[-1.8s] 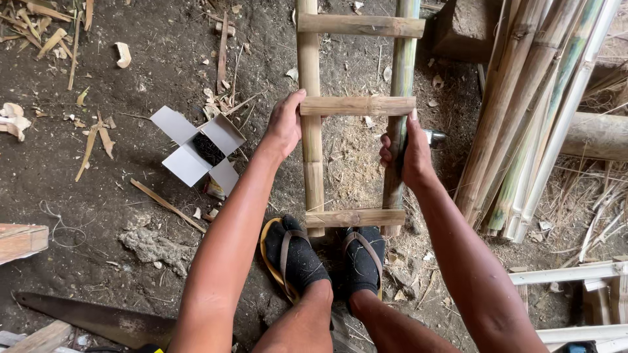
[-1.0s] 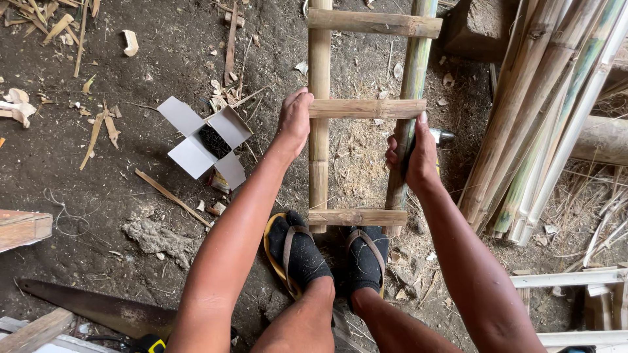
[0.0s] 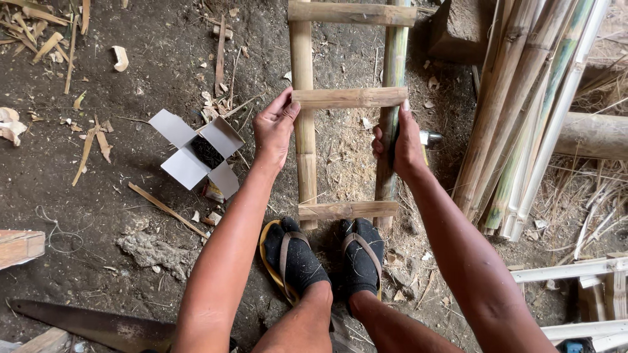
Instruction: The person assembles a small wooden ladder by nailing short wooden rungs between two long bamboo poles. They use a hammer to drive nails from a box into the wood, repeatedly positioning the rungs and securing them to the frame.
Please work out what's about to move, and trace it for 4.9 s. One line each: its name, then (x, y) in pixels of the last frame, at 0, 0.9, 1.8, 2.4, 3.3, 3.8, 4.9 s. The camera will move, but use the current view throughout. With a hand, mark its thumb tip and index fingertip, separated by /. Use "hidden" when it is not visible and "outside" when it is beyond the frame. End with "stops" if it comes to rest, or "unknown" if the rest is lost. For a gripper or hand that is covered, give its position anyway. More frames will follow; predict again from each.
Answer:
small bamboo ladder frame: (349, 98) (351, 104) (354, 105) (338, 94) (337, 97) (314, 98) (303, 102)
left hand: (298, 103)/(293, 87) (298, 110)/(294, 94) (297, 112)/(294, 98) (298, 101)/(277, 95) (321, 103)/(329, 86) (296, 116)/(306, 97) (206, 154)/(212, 154)
right hand: (407, 107)/(386, 123) (407, 114)/(387, 128) (411, 110)/(389, 124) (368, 108)/(381, 94) (374, 97)/(372, 96) (341, 93)/(341, 92) (228, 155)/(224, 150)

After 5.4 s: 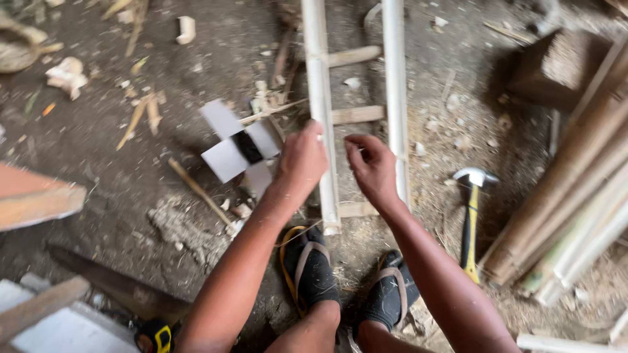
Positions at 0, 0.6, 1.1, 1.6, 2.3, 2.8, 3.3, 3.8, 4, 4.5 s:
small bamboo ladder frame: (357, 115) (357, 115) (344, 114) (345, 112) (345, 113) (343, 113) (342, 114) (342, 116) (342, 115) (367, 104)
claw hammer with yellow and black handle: (472, 218) (477, 197) (451, 145) (430, 140) (443, 145) (443, 139) (441, 136) (454, 136) (433, 146) (455, 147)
small nail: (320, 138) (444, 145) (400, 109) (398, 106) hidden hidden hidden hidden hidden hidden
left hand: (321, 141)/(322, 136) (444, 145)/(445, 147) (398, 107)/(397, 114) (399, 104)/(397, 111) (404, 132)/(397, 79) (403, 133)/(397, 81) (400, 134)/(393, 82) (401, 131)/(395, 76) (399, 130)/(392, 77) (416, 146)/(396, 127)
right hand: (349, 145)/(346, 140) (473, 201)/(477, 190) (439, 176)/(434, 183) (425, 166)/(420, 176) (440, 160)/(428, 173) (434, 159)/(426, 171) (430, 160)/(425, 175) (439, 168)/(429, 174) (428, 170)/(419, 181) (439, 151)/(443, 146)

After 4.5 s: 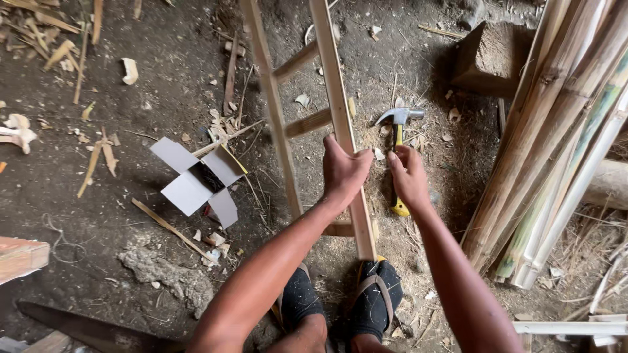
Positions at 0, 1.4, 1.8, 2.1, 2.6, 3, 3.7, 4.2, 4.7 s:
small bamboo ladder frame: (314, 121) (341, 159) (341, 159) (342, 156) (343, 154) (346, 156) (344, 146) (340, 124) (327, 130)
claw hammer with yellow and black handle: (398, 152) (387, 173) stops
left hand: (365, 155)/(346, 139) (274, 95)/(277, 78) (266, 91)/(274, 78) (272, 86)/(273, 73) (276, 88)/(272, 70) (267, 90)/(273, 63) (261, 64)/(269, 44) (234, 97)/(238, 87) (262, 121)/(270, 117)
right hand: (391, 155)/(397, 149) (395, 165)/(384, 181) (396, 165)/(383, 180) (396, 164)/(382, 179) (397, 163)/(381, 179) (399, 164)/(383, 180) (415, 176)/(378, 166) (316, 175)/(325, 157) (290, 162)/(305, 155)

